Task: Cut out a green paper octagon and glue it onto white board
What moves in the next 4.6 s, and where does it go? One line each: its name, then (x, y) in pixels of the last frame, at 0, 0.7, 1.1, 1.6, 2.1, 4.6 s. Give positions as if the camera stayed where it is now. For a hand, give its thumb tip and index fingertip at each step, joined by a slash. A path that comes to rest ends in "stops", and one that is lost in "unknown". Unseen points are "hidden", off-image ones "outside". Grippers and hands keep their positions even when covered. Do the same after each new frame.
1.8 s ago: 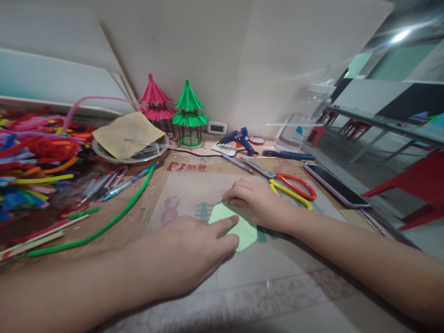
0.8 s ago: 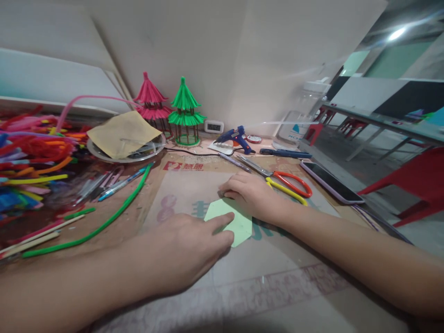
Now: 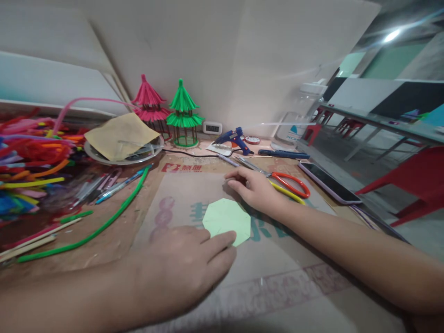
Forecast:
tiny eraser: hidden (233, 192) (228, 186) (230, 191) (236, 177) hidden
left hand: (212, 256)/(227, 255) (213, 228)/(213, 208) (214, 235)/(213, 194) (214, 236)/(212, 190) (220, 251)/(220, 205) unknown
right hand: (229, 183)/(225, 181) (229, 183)/(234, 194) (228, 183)/(231, 190) (231, 181)/(234, 187) (233, 177)/(236, 180) (223, 199)/(219, 205)

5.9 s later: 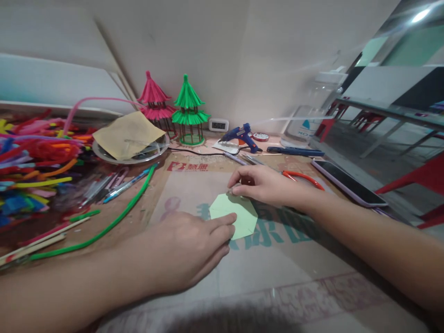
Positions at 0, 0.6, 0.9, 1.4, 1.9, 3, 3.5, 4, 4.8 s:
tiny eraser: (230, 191) (232, 183) (233, 178) (235, 170) hidden hidden hidden hidden hidden
left hand: (225, 249)/(232, 236) (225, 249)/(231, 236) (225, 248)/(231, 235) (224, 262)/(226, 263) (229, 245)/(227, 227) (224, 226)/(225, 191) (224, 226)/(224, 191) (224, 226)/(225, 191) (224, 226)/(227, 227)
right hand: (230, 191)/(228, 191) (234, 199)/(232, 201) (234, 201)/(233, 206) (234, 172)/(236, 170) (233, 179)/(234, 177) (239, 208)/(230, 191) (239, 211)/(232, 194) (239, 210)/(249, 201) (247, 197)/(261, 204)

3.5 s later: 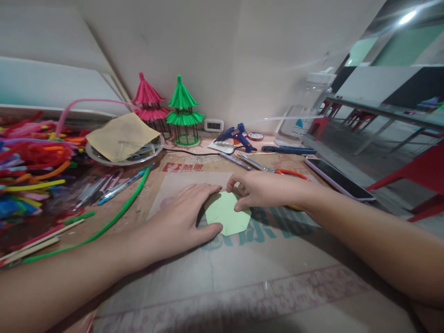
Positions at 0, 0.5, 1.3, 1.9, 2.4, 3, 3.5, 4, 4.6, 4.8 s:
left hand: (220, 224)/(220, 191) (220, 224)/(220, 190) (219, 224)/(222, 226) (221, 231)/(223, 227) (233, 275)/(230, 240) (232, 268)/(230, 241) (230, 272)/(228, 241) stops
right hand: (234, 210)/(227, 193) (234, 209)/(244, 200) (241, 196)/(255, 202) (237, 175)/(231, 183) (233, 206)/(227, 209) (220, 196)/(214, 197) (218, 196)/(213, 198) (215, 194)/(209, 195) (220, 199)/(216, 198) (226, 209)/(224, 209)

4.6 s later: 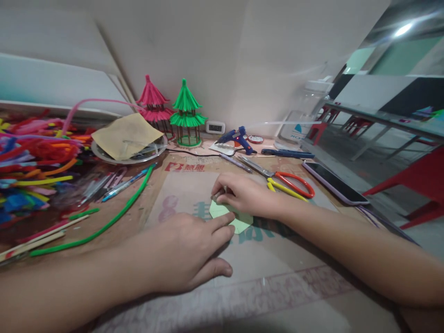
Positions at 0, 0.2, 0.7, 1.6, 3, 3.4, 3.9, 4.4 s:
light green paper octagon: (231, 212) (232, 213) (232, 213) (230, 208) (228, 209) (229, 208) (233, 213) (232, 197)
left hand: (231, 269)/(227, 238) (230, 271)/(228, 238) (230, 270)/(228, 238) (222, 229)/(220, 214) (220, 224)/(219, 190) (209, 214)/(217, 203) (210, 207)/(221, 209) (217, 215)/(224, 212)
right hand: (221, 199)/(217, 198) (227, 209)/(225, 209) (226, 205)/(222, 205) (237, 171)/(235, 169) (237, 213)/(237, 194) (239, 213)/(234, 190) (231, 193)/(224, 182) (241, 192)/(244, 197)

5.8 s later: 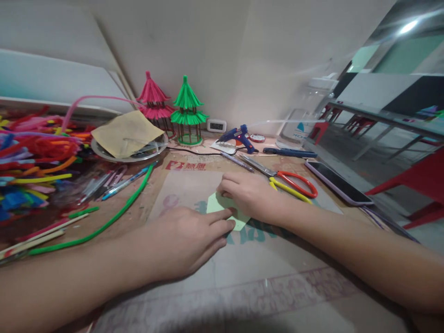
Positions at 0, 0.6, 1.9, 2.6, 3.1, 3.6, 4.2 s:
light green paper octagon: (228, 209) (229, 210) (229, 208) (228, 208) (228, 208) (228, 206) (234, 217)
left hand: (224, 240)/(231, 232) (223, 241)/(232, 232) (224, 241)/(232, 231) (224, 240)/(232, 229) (224, 240)/(231, 229) (220, 219)/(219, 190) (215, 205)/(226, 182)
right hand: (227, 195)/(222, 198) (229, 194)/(224, 199) (227, 189)/(221, 192) (235, 193)/(230, 195) (238, 175)/(233, 174) (242, 162)/(237, 159) (232, 172)/(228, 169)

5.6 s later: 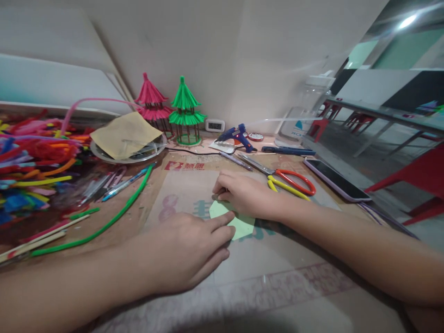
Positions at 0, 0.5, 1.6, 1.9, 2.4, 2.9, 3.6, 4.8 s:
light green paper octagon: (232, 218) (232, 218) (232, 216) (231, 215) (234, 219) (236, 170) (242, 152) (225, 183)
left hand: (226, 251)/(228, 240) (226, 252)/(229, 240) (224, 250)/(230, 240) (225, 223)/(222, 194) (229, 213)/(235, 192) (221, 166)/(212, 173) (283, 293)/(275, 248) (214, 174)/(209, 177)
right hand: (220, 195)/(216, 197) (218, 193)/(217, 193) (219, 183)/(221, 182) (230, 171)/(229, 170) (234, 156)/(236, 164) (243, 171)/(249, 172) (245, 144)/(249, 157) (230, 170)/(237, 182)

